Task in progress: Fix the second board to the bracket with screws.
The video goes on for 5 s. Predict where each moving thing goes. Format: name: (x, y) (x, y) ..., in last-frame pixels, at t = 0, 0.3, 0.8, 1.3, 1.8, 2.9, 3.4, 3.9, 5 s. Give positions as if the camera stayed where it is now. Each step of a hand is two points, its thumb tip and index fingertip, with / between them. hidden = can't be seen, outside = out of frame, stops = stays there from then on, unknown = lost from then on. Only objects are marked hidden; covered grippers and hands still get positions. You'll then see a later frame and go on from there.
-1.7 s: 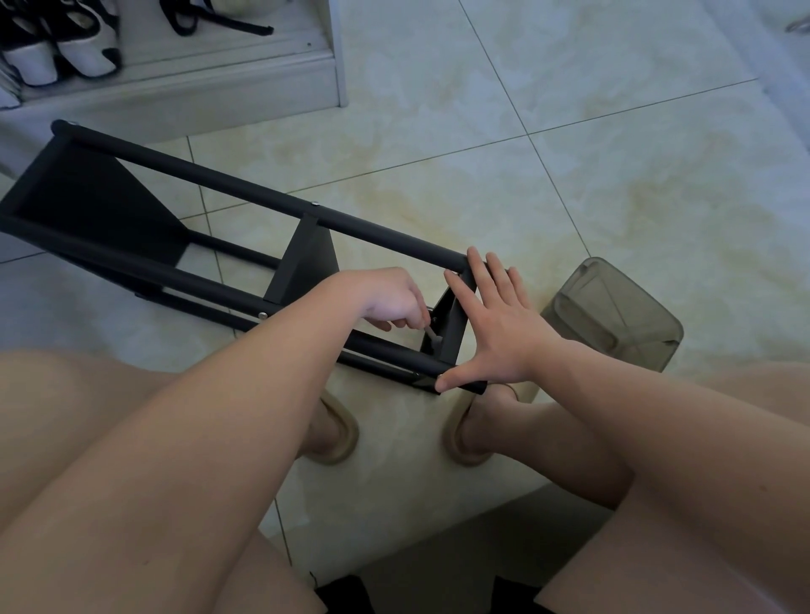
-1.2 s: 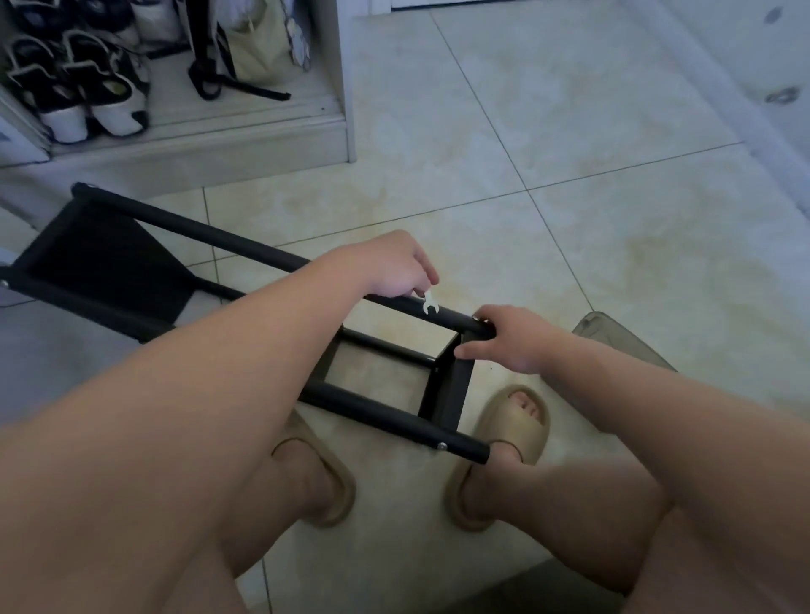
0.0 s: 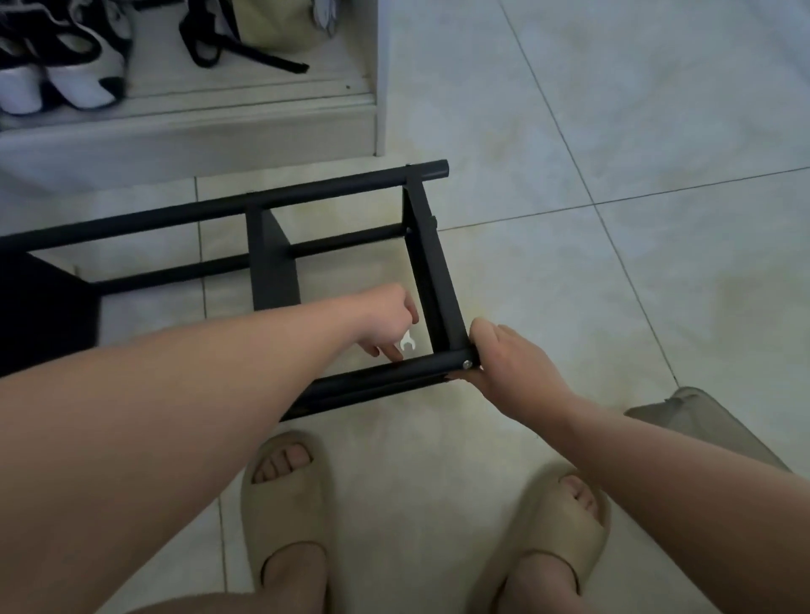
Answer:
black three-tier shelf rack: (228, 297) (238, 288) (268, 263) (290, 255) (307, 252) stops
small silver wrench: (406, 339) (395, 355) (405, 349) (424, 338) (448, 342) (454, 327) (454, 330) (447, 336) (443, 344)
left hand: (392, 322)/(415, 325) (379, 340)/(401, 341) (390, 328)/(410, 330) (417, 332)/(412, 320) (445, 333)/(449, 325) (453, 320)/(455, 325) (450, 322)/(455, 327) (435, 330)/(441, 334) (432, 337)/(438, 336)
right hand: (450, 367)/(482, 353) (447, 376)/(479, 367) (450, 386)/(481, 379) (444, 387)/(454, 281) (442, 378)/(463, 284) stops

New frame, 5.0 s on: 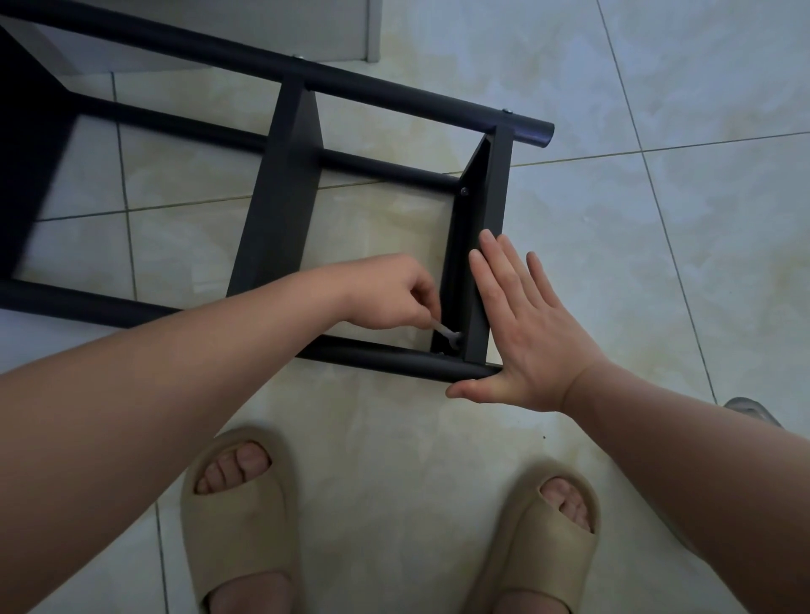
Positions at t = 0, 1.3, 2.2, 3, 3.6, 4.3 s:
small silver wrench: (445, 332) (459, 309) (454, 320) (449, 336) (457, 328) (458, 317)
left hand: (431, 321)/(440, 322) (460, 301)/(461, 306) (445, 311)/(449, 317) (430, 340)/(434, 350) (450, 316)/(458, 316) (454, 303)/(457, 307)

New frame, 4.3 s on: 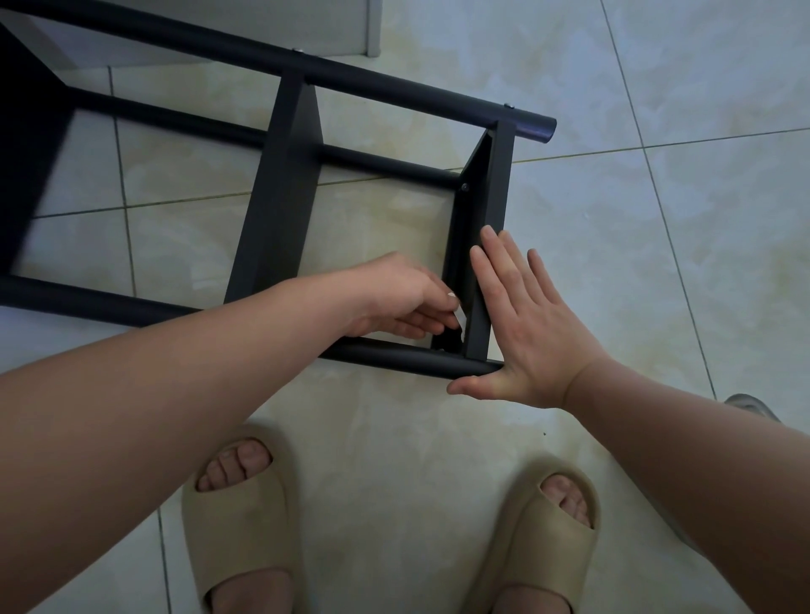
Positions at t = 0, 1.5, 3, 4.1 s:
black three-tier shelf rack: (249, 186) (250, 186) (250, 186) (350, 289)
small silver wrench: (459, 314) (455, 317) (421, 333) (431, 370)
left hand: (456, 300)/(458, 305) (440, 306)/(451, 316) (395, 333)/(397, 341) (401, 379)/(402, 387)
right hand: (442, 379)/(478, 249) (442, 378)/(477, 250) (444, 385)/(474, 251) (554, 445)/(576, 369)

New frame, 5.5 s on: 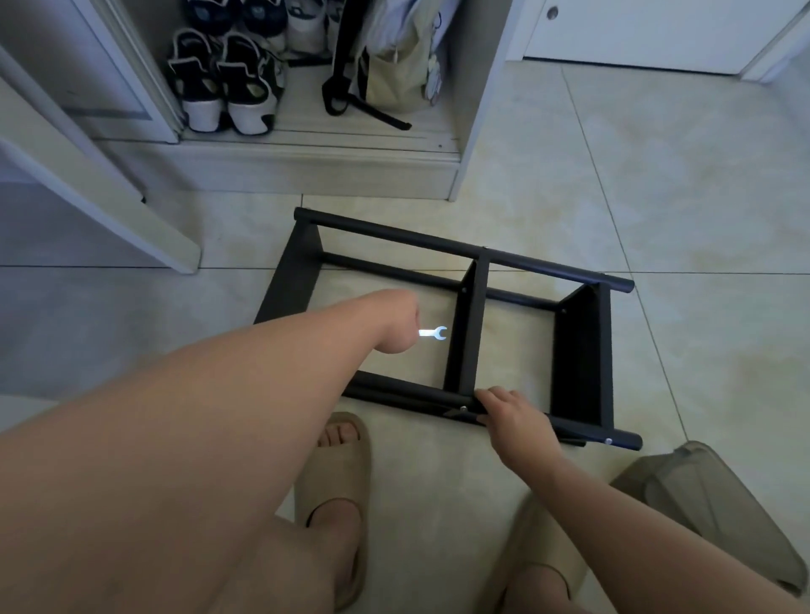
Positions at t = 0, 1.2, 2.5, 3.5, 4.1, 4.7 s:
black three-tier shelf rack: (437, 329) (410, 307) stops
small silver wrench: (432, 333) (437, 358) (440, 355) (437, 360) (432, 369) (432, 366)
left hand: (407, 328)/(403, 338) (433, 348)/(434, 349) (443, 343)/(442, 348) (435, 350)/(435, 357) (420, 368)/(425, 374) (422, 364)/(427, 364)
right hand: (481, 411)/(475, 395) (431, 395)/(454, 332) stops

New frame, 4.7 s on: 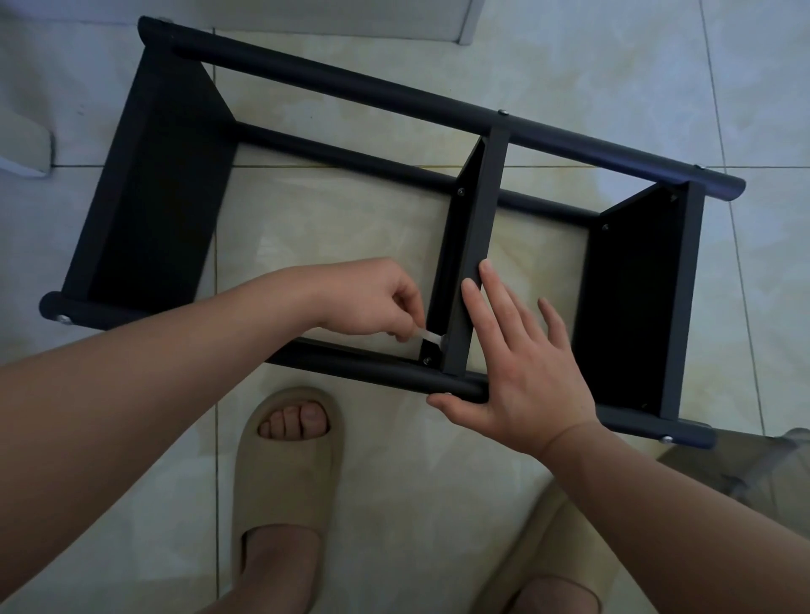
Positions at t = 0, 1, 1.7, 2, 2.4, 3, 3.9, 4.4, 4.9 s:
small silver wrench: (430, 337) (445, 321) (442, 322) (438, 326) (432, 334) (430, 350) (442, 318) stops
left hand: (414, 334)/(422, 335) (448, 304)/(451, 311) (444, 307)/(442, 318) (434, 310)/(434, 323) (419, 321)/(421, 332) (414, 353)/(414, 363) (445, 301)/(446, 307) (448, 296)/(451, 305) (443, 307)/(444, 318)

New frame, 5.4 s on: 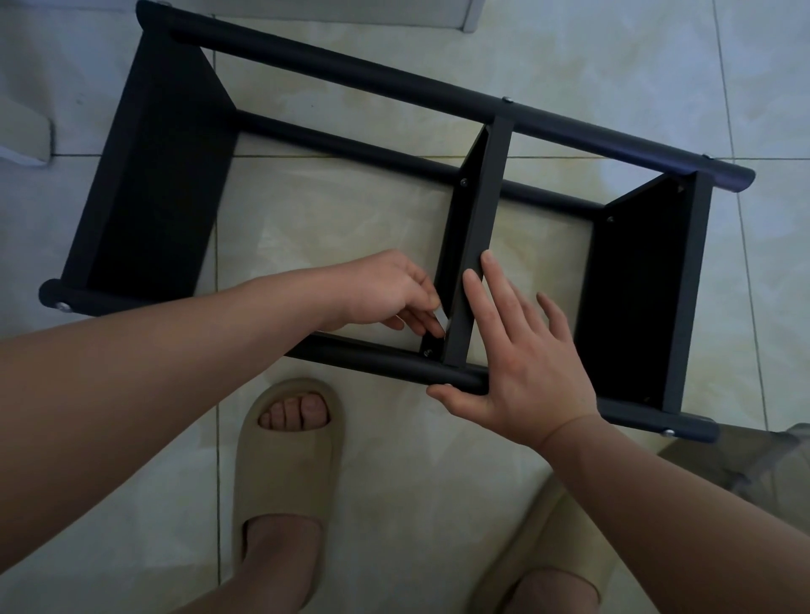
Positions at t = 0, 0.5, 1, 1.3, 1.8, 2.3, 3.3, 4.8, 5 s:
black three-tier shelf rack: (400, 228) (400, 227) (401, 227) (409, 231) (420, 251) (423, 249) (421, 558) outside (330, 603)
small silver wrench: (440, 318) (433, 325) (428, 342) (414, 324) (470, 133) (479, 75) (434, 570) (375, 586) (408, 581)
left hand: (435, 301)/(436, 312) (418, 316)/(423, 328) (408, 346)/(411, 353) (395, 320)/(390, 333) (440, 120)/(436, 139) (445, 65)/(444, 78) (367, 557)/(369, 579) (351, 551)/(359, 584) (393, 564)/(396, 574)
right hand: (430, 382)/(472, 276) (431, 381)/(472, 275) (431, 382)/(472, 275) (431, 384)/(470, 274) (521, 224)/(551, 132) (579, 135)/(579, 131) outside/(616, 571) outside/(485, 525) outside/(485, 522)

